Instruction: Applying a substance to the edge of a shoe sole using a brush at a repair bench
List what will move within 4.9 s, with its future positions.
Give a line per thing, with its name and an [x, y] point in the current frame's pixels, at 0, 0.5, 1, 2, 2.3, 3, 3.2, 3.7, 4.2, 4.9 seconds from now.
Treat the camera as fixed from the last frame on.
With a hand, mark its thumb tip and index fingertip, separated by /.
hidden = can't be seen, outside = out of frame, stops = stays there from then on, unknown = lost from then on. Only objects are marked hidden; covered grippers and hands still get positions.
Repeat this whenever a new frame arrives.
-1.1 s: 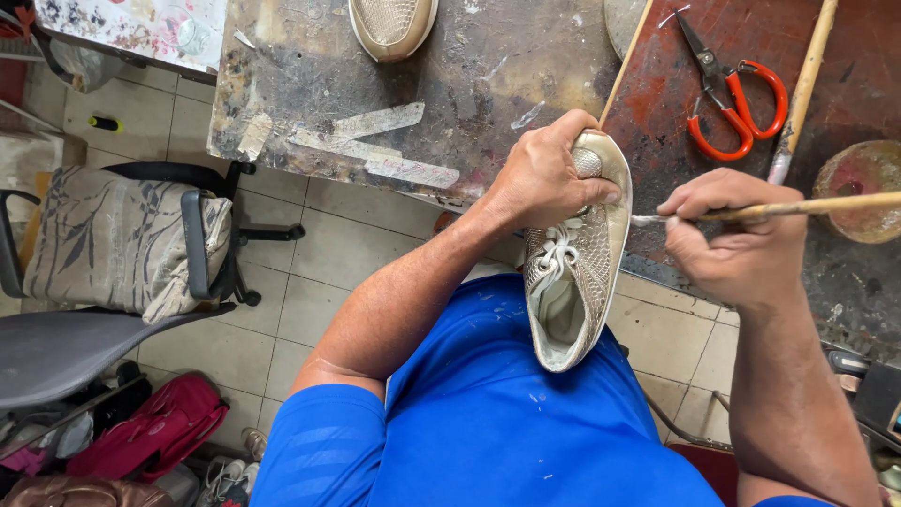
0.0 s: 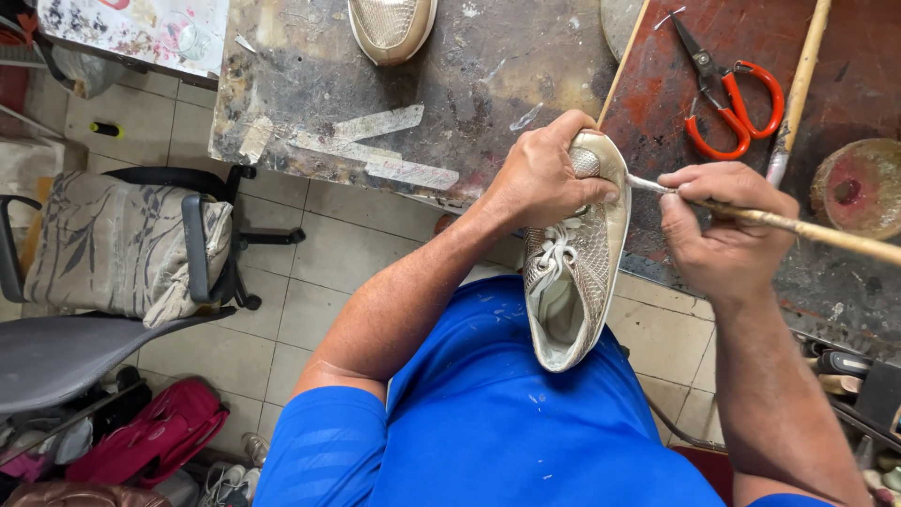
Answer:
thin wooden-handled brush: [767, 218] [754, 240] [777, 211] [773, 235] [765, 221] [769, 196] [772, 211] [763, 226] [760, 209] [756, 217]
left hand: [610, 195]/[596, 143] [609, 197]/[596, 145] [606, 200]/[595, 147] [604, 172]/[599, 157] stops
right hand: [664, 189]/[678, 195] [663, 190]/[681, 199] [661, 179]/[677, 185] [688, 206]/[715, 206] [666, 188]/[682, 193] [653, 181]/[667, 186] [654, 198]/[663, 204] [662, 192]/[673, 206] [658, 177]/[671, 187] [659, 191]/[676, 199]

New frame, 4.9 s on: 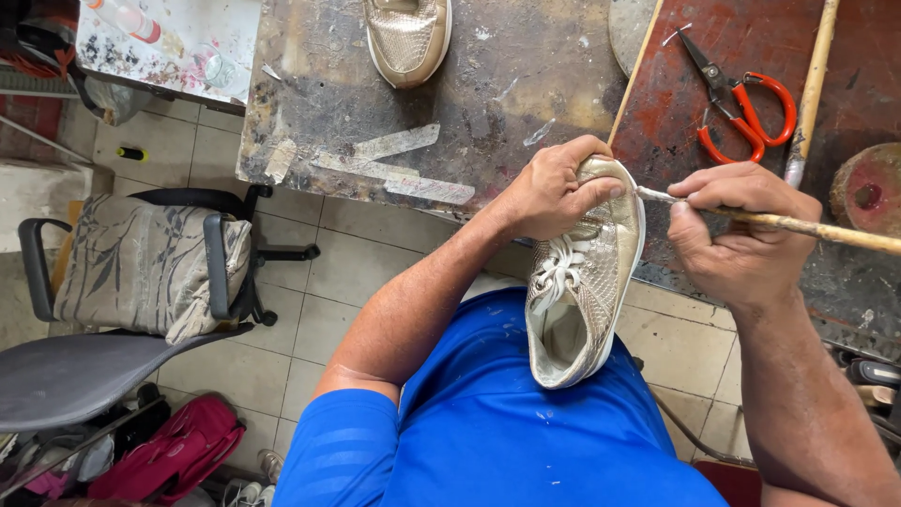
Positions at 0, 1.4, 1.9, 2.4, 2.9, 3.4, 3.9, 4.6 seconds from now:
gold sneaker with white sole: [587, 273] [598, 311] [582, 306] [571, 295] [520, 246] [502, 207] [536, 117] [729, 140]
thin wooden-handled brush: [771, 221] [677, 353] [817, 372] [672, 249] [654, 157] [661, 165] [691, 197] [839, 243]
left hand: [617, 186]/[613, 170] [623, 265]/[630, 201] [607, 251]/[601, 196] [596, 235]/[595, 182] [538, 220]/[525, 123] [518, 173]/[510, 108] [552, 77]/[532, 13] [773, 252]/[802, 202]
right hand: [673, 198]/[690, 206] [660, 325]/[672, 236] [711, 333]/[713, 317] [625, 230]/[625, 236] [618, 162]/[571, 186] [597, 195]/[610, 158] [691, 232]/[709, 193] outside

